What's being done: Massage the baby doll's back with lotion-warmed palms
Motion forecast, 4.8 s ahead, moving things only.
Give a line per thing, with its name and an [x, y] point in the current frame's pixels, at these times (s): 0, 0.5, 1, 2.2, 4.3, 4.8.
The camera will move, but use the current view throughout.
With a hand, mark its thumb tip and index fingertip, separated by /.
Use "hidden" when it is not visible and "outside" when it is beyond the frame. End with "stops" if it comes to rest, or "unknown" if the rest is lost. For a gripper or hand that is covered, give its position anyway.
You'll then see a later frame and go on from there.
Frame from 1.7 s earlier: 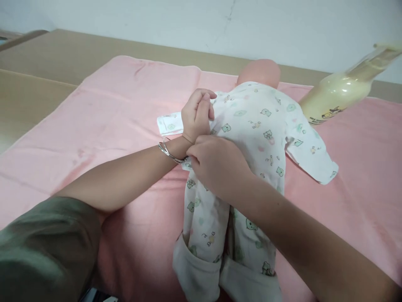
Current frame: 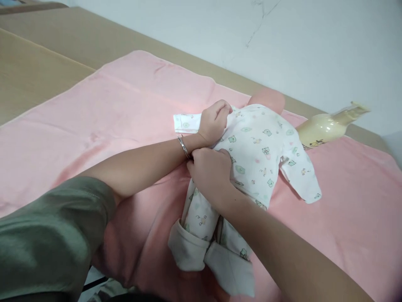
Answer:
left hand: [226, 104]/[230, 115] [226, 105]/[232, 110] [237, 77]/[238, 83] [265, 84]/[268, 81] [289, 57]/[328, 72] [346, 59]/[364, 71]
right hand: [196, 159]/[196, 166] [195, 158]/[193, 163] [182, 157]/[182, 162] [177, 169]/[172, 168] outside [357, 91]/[345, 93]

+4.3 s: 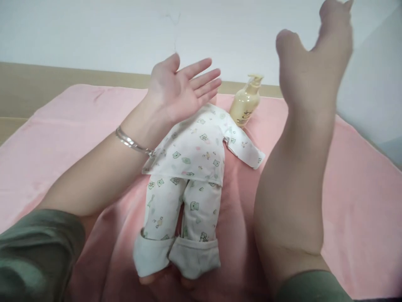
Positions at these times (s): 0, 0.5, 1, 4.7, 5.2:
left hand: [178, 58]/[210, 60] [225, 46]/[247, 50] [192, 52]/[214, 52] unknown
right hand: [287, 34]/[311, 2] [250, 66]/[249, 69] [236, 71]/[240, 70] unknown

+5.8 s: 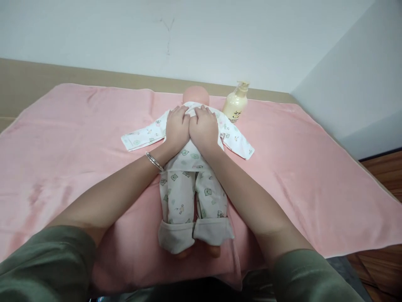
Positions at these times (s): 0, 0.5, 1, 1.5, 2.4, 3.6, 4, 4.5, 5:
left hand: [186, 116]/[193, 110] [186, 118]/[191, 109] [181, 119]/[189, 110] [181, 119]/[189, 110] [180, 120]/[189, 111] [193, 124]/[194, 111] [186, 114]/[187, 107] stops
right hand: [195, 116]/[193, 112] [199, 114]/[202, 106] [193, 122]/[195, 108] [194, 122]/[191, 107] [186, 130]/[185, 115] [197, 118]/[203, 104] [196, 125]/[198, 113] [197, 124]/[198, 131] [195, 123]/[201, 120]

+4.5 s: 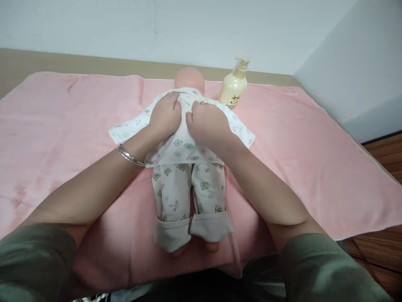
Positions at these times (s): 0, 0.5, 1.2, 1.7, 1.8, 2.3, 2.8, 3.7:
left hand: [176, 101]/[181, 95] [177, 98]/[184, 94] [187, 110]/[187, 107] [178, 102]/[181, 111] [183, 111]/[185, 117] [179, 102]/[180, 115] [181, 99]/[182, 111] [180, 105]/[177, 113]
right hand: [190, 111]/[192, 119] [187, 110]/[194, 107] [189, 107]/[192, 89] [188, 107]/[191, 104] [189, 105]/[188, 98] [193, 103]/[191, 113] [191, 109]/[195, 122] [191, 100]/[195, 112]

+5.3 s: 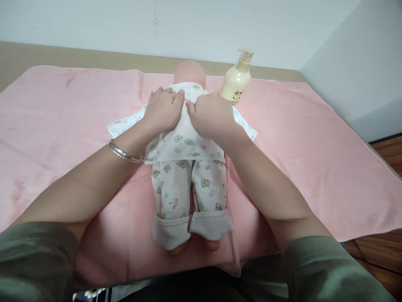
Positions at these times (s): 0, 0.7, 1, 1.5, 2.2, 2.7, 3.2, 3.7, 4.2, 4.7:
left hand: [180, 91]/[181, 103] [183, 95]/[181, 104] [183, 99]/[182, 113] unknown
right hand: [186, 99]/[195, 115] [188, 103]/[191, 113] [190, 95]/[191, 96] [191, 91]/[196, 106] [187, 98]/[195, 104] [186, 100]/[197, 89] [191, 92]/[195, 91] [189, 105]/[191, 93] [186, 100]/[182, 86] [188, 95]/[185, 75]

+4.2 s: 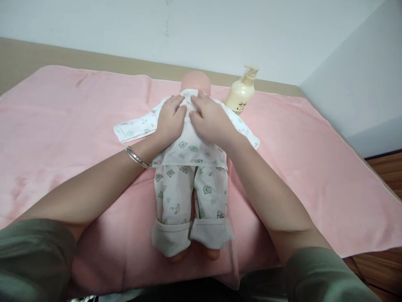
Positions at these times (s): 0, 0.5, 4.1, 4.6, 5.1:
right hand: [193, 109]/[190, 95] [196, 104]/[194, 86] unknown

